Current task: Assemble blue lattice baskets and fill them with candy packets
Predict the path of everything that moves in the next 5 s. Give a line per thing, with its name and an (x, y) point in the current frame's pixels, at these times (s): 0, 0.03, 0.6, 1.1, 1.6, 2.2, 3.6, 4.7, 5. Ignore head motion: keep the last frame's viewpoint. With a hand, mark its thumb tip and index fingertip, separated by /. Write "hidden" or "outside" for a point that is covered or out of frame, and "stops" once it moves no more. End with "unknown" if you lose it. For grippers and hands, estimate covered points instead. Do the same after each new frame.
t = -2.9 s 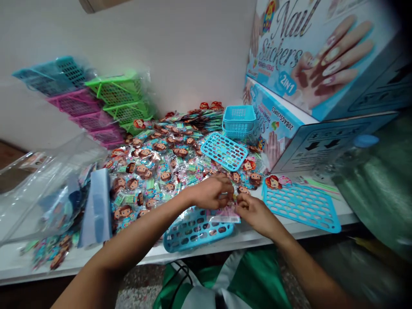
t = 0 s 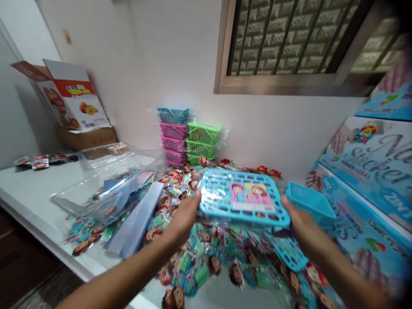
pink cartoon label card: (252, 195) (251, 181) (220, 106) hidden hidden hidden hidden hidden hidden
plastic-wrapped blue basket with lid: (243, 200) (241, 186) (215, 114) (207, 117) stops
blue lattice basket: (310, 212) (310, 212) (310, 212) (310, 212) (310, 212) (310, 212) (299, 230) outside outside
blue lattice basket: (311, 203) (311, 203) (311, 203) (311, 203) (311, 203) (311, 203) (303, 220) outside outside
left hand: (204, 192)/(213, 201) (204, 176)/(212, 186) (197, 104)/(200, 107) (198, 116)/(194, 108) (198, 128)/(201, 117) (223, 235)/(226, 234) (242, 264)/(240, 253) outside outside

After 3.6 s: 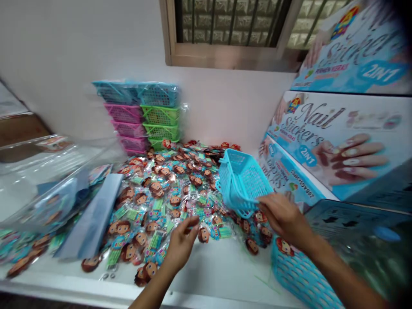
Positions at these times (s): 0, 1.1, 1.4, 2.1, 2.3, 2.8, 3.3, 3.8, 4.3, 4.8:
blue lattice basket: (243, 188) (231, 269) (234, 271) (243, 269) (244, 265) (250, 271) (237, 260) (237, 264) stops
blue lattice basket: (247, 179) (231, 262) (235, 264) (244, 262) (246, 259) (259, 258) (250, 237) (261, 162) (258, 170) (255, 172)
left hand: (200, 227)/(201, 219) (209, 263)/(205, 269) (213, 264)/(209, 264) (222, 275)/(220, 278) (224, 272)/(220, 276) (237, 274)/(231, 279) (217, 256)/(205, 232) outside/(237, 282) (178, 267)/(173, 247) (160, 258)/(157, 251)
right hand: (259, 206)/(252, 201) outside outside (224, 275)/(229, 292) (231, 277)/(231, 289) (246, 281)/(241, 285) (287, 277)/(278, 265) (254, 167)/(255, 166) (235, 174)/(243, 172) (184, 246)/(182, 243)

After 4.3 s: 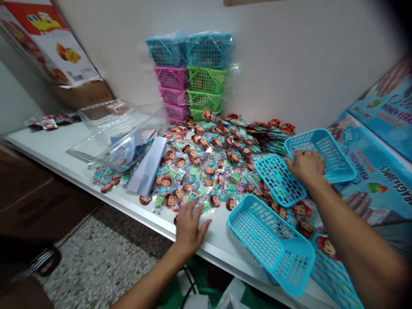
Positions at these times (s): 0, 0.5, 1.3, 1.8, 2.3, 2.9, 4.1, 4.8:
bunch of cartoon candy packets: hidden (193, 205) (197, 222) (180, 228) (179, 219) (179, 233) (193, 265) (188, 235)
left hand: (209, 223)/(206, 206) (194, 212)/(191, 205) (194, 211)/(195, 209) (178, 211)/(179, 208) (177, 206)/(181, 200) (177, 216)/(179, 209) (193, 261)/(200, 256) (186, 226)/(191, 219)
right hand: (283, 157)/(294, 156) (220, 208)/(217, 205) (199, 212)/(199, 205) (201, 176)/(201, 178) (196, 186)/(199, 187) (202, 196)/(207, 192) (203, 213)/(194, 220) (194, 220)/(194, 225)

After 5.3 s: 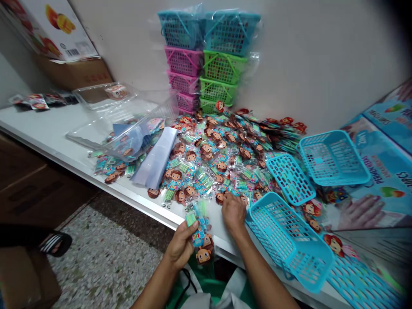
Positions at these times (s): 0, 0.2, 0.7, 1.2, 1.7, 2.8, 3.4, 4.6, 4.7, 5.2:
blue lattice lid: (290, 179) (290, 179) (290, 179) (290, 179) (290, 179) (290, 179) (290, 179) (290, 179) (290, 179) (283, 207)
bunch of cartoon candy packets: (201, 233) (201, 231) (184, 225) (190, 218) (226, 263) (262, 295) (276, 255) (288, 288) (296, 291) (278, 275)
left hand: (201, 223)/(202, 216) (198, 219)/(202, 212) (183, 217)/(183, 205) (189, 208)/(189, 197) (228, 262)/(233, 248) (270, 284)/(270, 262) (274, 268)/(274, 257) (293, 277)/(293, 261) (302, 280)/(303, 263) (278, 266)/(274, 243)
right hand: (225, 198)/(222, 197) (224, 208)/(220, 208) (207, 178)/(208, 182) (207, 189)/(205, 187) (245, 206)/(230, 200) (361, 260)/(355, 244) (358, 260)/(349, 243) unknown

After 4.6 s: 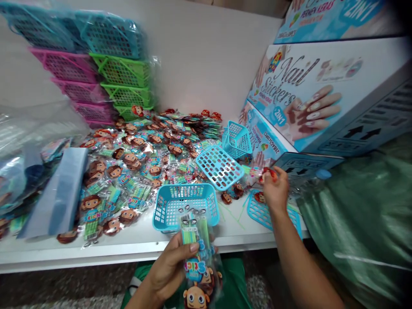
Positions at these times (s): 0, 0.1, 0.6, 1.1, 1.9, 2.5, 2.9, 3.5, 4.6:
blue lattice lid: (220, 167) (220, 167) (215, 186) (214, 136) (210, 135) stops
bunch of cartoon candy packets: (198, 257) (204, 256) (191, 251) (187, 246) (193, 240) (192, 246) (198, 250) (204, 252) (201, 249)
left hand: (200, 245)/(205, 231) (205, 244)/(211, 228) (188, 243)/(193, 223) (184, 246)/(191, 226) (184, 230)/(193, 213) (189, 246)/(195, 224) (194, 255)/(203, 229) (197, 237)/(203, 220) (201, 242)/(199, 222)

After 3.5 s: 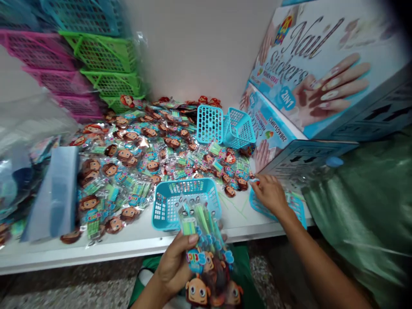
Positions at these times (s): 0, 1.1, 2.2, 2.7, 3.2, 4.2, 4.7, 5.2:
bunch of cartoon candy packets: (207, 255) (204, 250) (198, 247) (196, 241) (197, 248) (200, 254) (193, 250) (194, 248)
left hand: (199, 240)/(205, 219) (203, 244)/(201, 221) (194, 246)/(197, 224) (194, 238)/(198, 224) (189, 248)/(193, 222) (192, 255)/(200, 230) (190, 250)/(199, 239) (188, 250)/(197, 233)
right hand: (251, 186)/(253, 180) (238, 173)/(241, 172) (239, 174)/(247, 172) (221, 233)/(208, 225) (240, 167)/(242, 167) (239, 184)/(242, 177) (225, 249)/(221, 251) (232, 170)/(236, 174)

